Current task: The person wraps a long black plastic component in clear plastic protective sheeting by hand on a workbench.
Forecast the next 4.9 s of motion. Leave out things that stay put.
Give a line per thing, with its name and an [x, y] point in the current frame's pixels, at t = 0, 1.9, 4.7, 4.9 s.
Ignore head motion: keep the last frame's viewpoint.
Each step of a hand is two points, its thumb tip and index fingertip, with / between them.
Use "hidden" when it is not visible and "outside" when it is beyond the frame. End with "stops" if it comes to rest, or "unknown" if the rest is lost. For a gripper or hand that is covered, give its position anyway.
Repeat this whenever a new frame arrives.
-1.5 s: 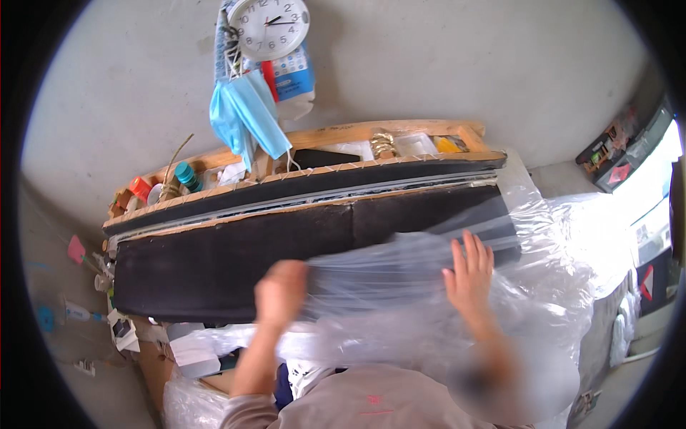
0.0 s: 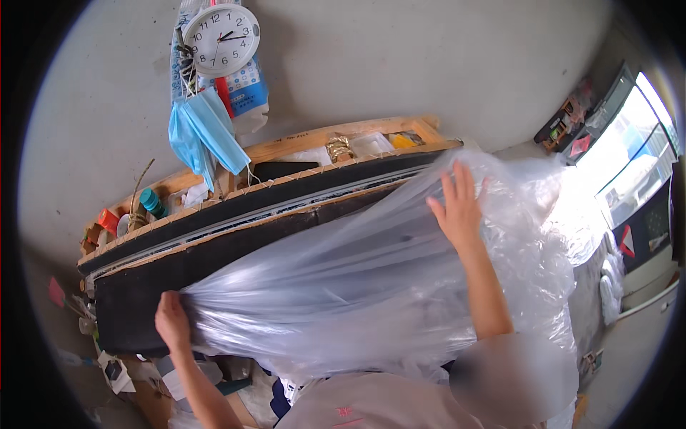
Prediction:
clear plastic sheet: [375, 284] [366, 322] [375, 295] [370, 294]
right hand: [438, 209]/[449, 188] [408, 213]/[412, 203] [446, 273]/[449, 270] [425, 238]/[434, 216]

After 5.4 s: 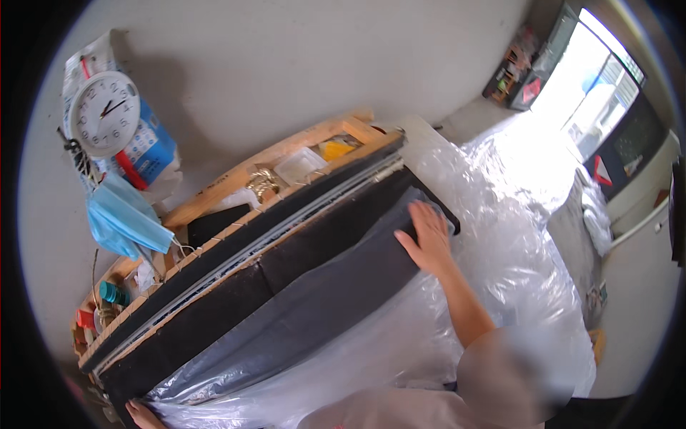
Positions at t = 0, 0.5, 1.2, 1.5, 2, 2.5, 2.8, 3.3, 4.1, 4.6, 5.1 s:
clear plastic sheet: [338, 332] [353, 320] [338, 313] [339, 322] [339, 318] [335, 318] [329, 319] [323, 323] [245, 347] [281, 316] [310, 335]
left hand: [130, 398]/[132, 402] [124, 376]/[125, 379] [129, 401]/[131, 404] [131, 403]/[132, 403] [132, 400]/[133, 403] [132, 400]/[132, 403] [132, 402]/[132, 406] [134, 421]/[133, 420] [113, 364]/[109, 369] [111, 385]/[104, 384] [162, 412]/[169, 419]
right hand: [411, 230]/[423, 203] [521, 292]/[520, 291] [439, 250]/[438, 230] [444, 256]/[447, 238] [434, 211]/[437, 211] [424, 203]/[424, 199] [427, 194]/[427, 190] [399, 184]/[400, 182] [421, 143]/[424, 145] [417, 161]/[417, 155] [373, 224]/[378, 222]

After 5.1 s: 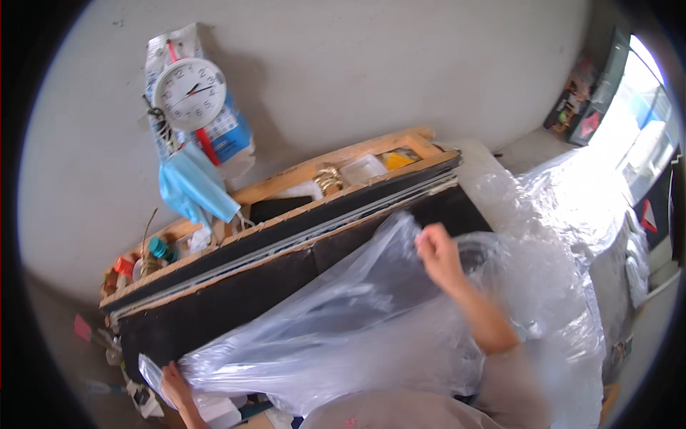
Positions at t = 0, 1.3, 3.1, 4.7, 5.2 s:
clear plastic sheet: [343, 327] [380, 324] [280, 350] [367, 319] [355, 337]
left hand: [172, 364]/[176, 372] [175, 322]/[175, 318] [144, 330]/[145, 336] unknown
right hand: [424, 238]/[429, 236] [474, 246]/[491, 218] [493, 193]/[496, 184] [483, 251]/[484, 240] [421, 240]/[429, 217]

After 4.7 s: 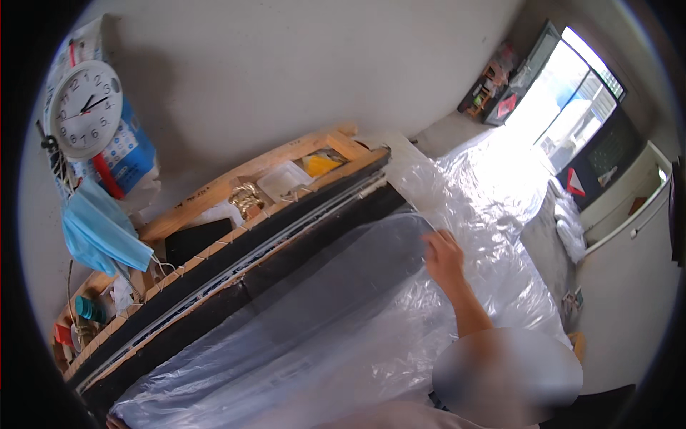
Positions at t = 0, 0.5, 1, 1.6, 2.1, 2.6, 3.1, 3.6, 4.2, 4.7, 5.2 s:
clear plastic sheet: [322, 338] [316, 360] [333, 364] [215, 398] [193, 382] [308, 358] [218, 425] outside outside outside hidden
right hand: [427, 247]/[426, 236] [360, 246]/[364, 220] [390, 219]/[388, 209] [421, 166]/[421, 165] [424, 148]/[417, 149] [398, 194]/[405, 175] [260, 413]/[225, 397] [235, 308]/[241, 304] outside outside unknown

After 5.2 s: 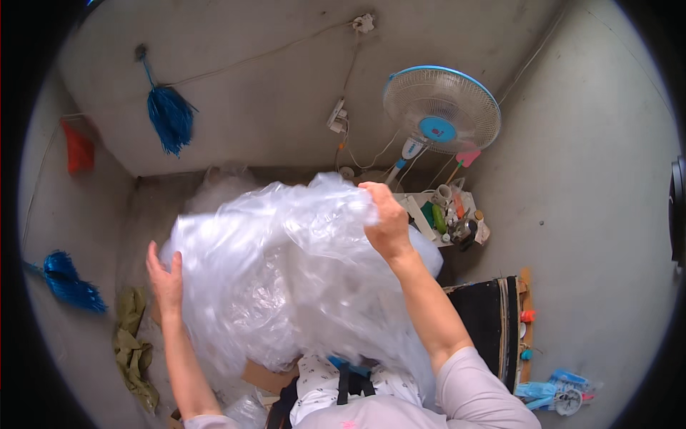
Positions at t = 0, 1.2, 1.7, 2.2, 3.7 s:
clear plastic sheet: [300, 273] [332, 302] [328, 330] [396, 377] [158, 288]
left hand: [177, 260]/[162, 252] [235, 332]/[234, 331] [240, 245]/[244, 254] [277, 262]/[282, 262] [112, 379]/[105, 370]
right hand: [372, 213]/[366, 196] [625, 274]/[619, 265] [613, 330]/[615, 319] [569, 407]/[579, 400] [311, 166]/[294, 153]

